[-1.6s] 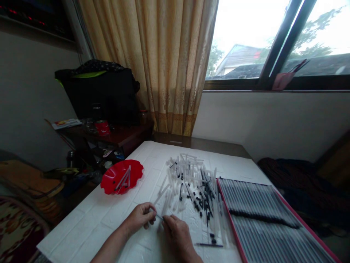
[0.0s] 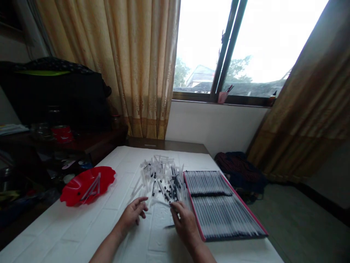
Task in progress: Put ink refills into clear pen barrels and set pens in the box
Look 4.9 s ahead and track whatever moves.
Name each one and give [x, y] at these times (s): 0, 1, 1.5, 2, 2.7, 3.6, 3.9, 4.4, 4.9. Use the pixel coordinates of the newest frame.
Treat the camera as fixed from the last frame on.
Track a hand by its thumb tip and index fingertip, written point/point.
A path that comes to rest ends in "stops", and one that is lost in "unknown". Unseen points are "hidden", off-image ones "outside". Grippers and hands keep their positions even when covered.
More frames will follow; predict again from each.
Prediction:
left hand: [148, 202]/[148, 199] [129, 202]/[132, 191] [129, 200]/[133, 191] [129, 198]/[132, 192] [133, 198]/[135, 193] [155, 204]/[155, 199] stops
right hand: [173, 209]/[169, 205] [204, 214]/[200, 211] [202, 209]/[198, 209] [174, 192]/[175, 190] [185, 188]/[183, 187] [165, 185]/[165, 183] [165, 188]/[165, 184] [178, 176]/[176, 173] [185, 175]/[186, 174]

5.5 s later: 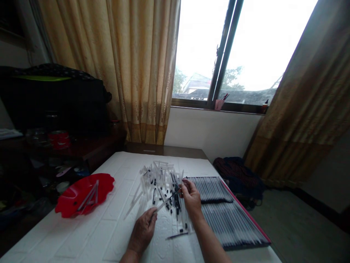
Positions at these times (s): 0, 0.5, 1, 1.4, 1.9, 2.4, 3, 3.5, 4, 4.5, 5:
clear pen barrel: [160, 207] [157, 209] [158, 204] [155, 204] [155, 204] [156, 205] [160, 207] [161, 210] [167, 215] [167, 215] [169, 217]
black ink refill: [173, 194] [162, 201] hidden hidden hidden hidden hidden hidden hidden hidden hidden
left hand: [155, 214]/[158, 209] [155, 214]/[158, 209] [153, 213]/[156, 207] [152, 212]/[155, 207] [152, 212]/[155, 206] [154, 213]/[156, 207] [155, 215]/[158, 209] [155, 216]/[160, 211] [159, 219]/[162, 214] [159, 219]/[163, 212] [161, 221]/[163, 215]
right hand: [180, 184]/[181, 181] [164, 201]/[162, 194] [164, 201]/[163, 189] [172, 189]/[168, 189] [171, 191]/[167, 192] [177, 195]/[173, 197] [173, 197]/[171, 196] [171, 202]/[170, 201] [177, 210]/[179, 221] [182, 213]/[177, 216] [180, 214]/[177, 222]

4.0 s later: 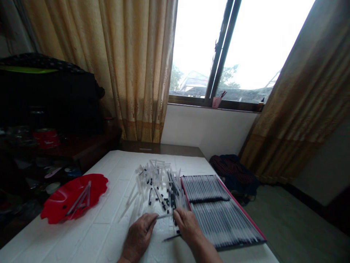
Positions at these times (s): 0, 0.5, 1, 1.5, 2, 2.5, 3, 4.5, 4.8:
left hand: [155, 222]/[159, 216] [155, 222]/[159, 214] [157, 223]/[159, 217] [157, 222]/[158, 217] [156, 222]/[158, 217] [157, 222]/[159, 218] [157, 222]/[159, 218] [146, 196]/[145, 197] [144, 206]/[147, 202]
right hand: [174, 211]/[175, 223] [179, 214]/[174, 217] [177, 215]/[174, 223] [176, 218]/[173, 216] [177, 216]/[174, 215] [178, 216]/[174, 220] [178, 216]/[175, 225] [177, 217]/[174, 214] [180, 217]/[177, 214]

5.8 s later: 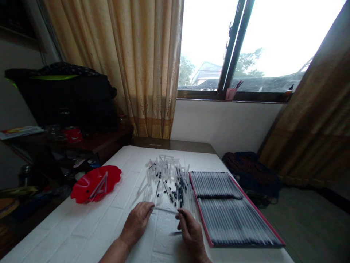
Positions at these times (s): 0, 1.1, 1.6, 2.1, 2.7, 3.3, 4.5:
clear pen barrel: [166, 210] [167, 222] [167, 220] [171, 211] [218, 209] hidden hidden
left hand: [152, 209]/[155, 207] [155, 221]/[158, 221] [157, 218]/[160, 219] [144, 209]/[146, 199] [143, 207]/[143, 200] [143, 208]/[145, 202] [140, 208]/[145, 203]
right hand: [180, 217]/[177, 211] [179, 224]/[175, 225] [180, 222]/[177, 225] [181, 218]/[179, 219] [230, 219]/[227, 221] [221, 226]/[220, 229] [192, 231]/[186, 232]

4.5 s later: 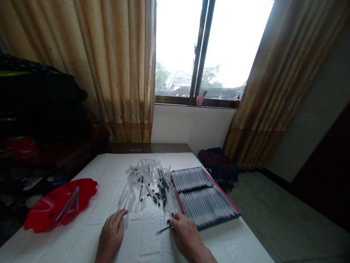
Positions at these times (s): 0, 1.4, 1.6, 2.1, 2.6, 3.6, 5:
ink refill with black tip: [165, 229] [158, 202] [159, 202] [162, 201] [163, 201] [143, 214] [155, 209]
clear pen barrel: hidden hidden hidden hidden hidden [135, 218] [148, 210]
left hand: [122, 219]/[127, 212] [137, 209]/[136, 206] [137, 207]/[135, 206] [152, 196]/[155, 195] [155, 196]/[156, 198] [133, 222]/[137, 215] [148, 212]/[151, 208]
right hand: [175, 226]/[171, 229] [167, 210]/[163, 206] [169, 208]/[165, 205] [172, 205]/[168, 202] [173, 205]/[169, 202] [141, 224]/[139, 210] [158, 207]/[157, 205]

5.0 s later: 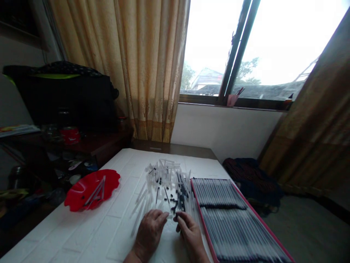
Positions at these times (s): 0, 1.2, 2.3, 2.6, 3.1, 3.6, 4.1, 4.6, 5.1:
right hand: [177, 216]/[175, 213] [173, 220]/[172, 217] [174, 218]/[171, 216] [173, 218]/[172, 226] [173, 220]/[171, 219] [174, 218]/[172, 221] [174, 219]/[173, 226] [174, 219]/[172, 227] [174, 221]/[171, 223]

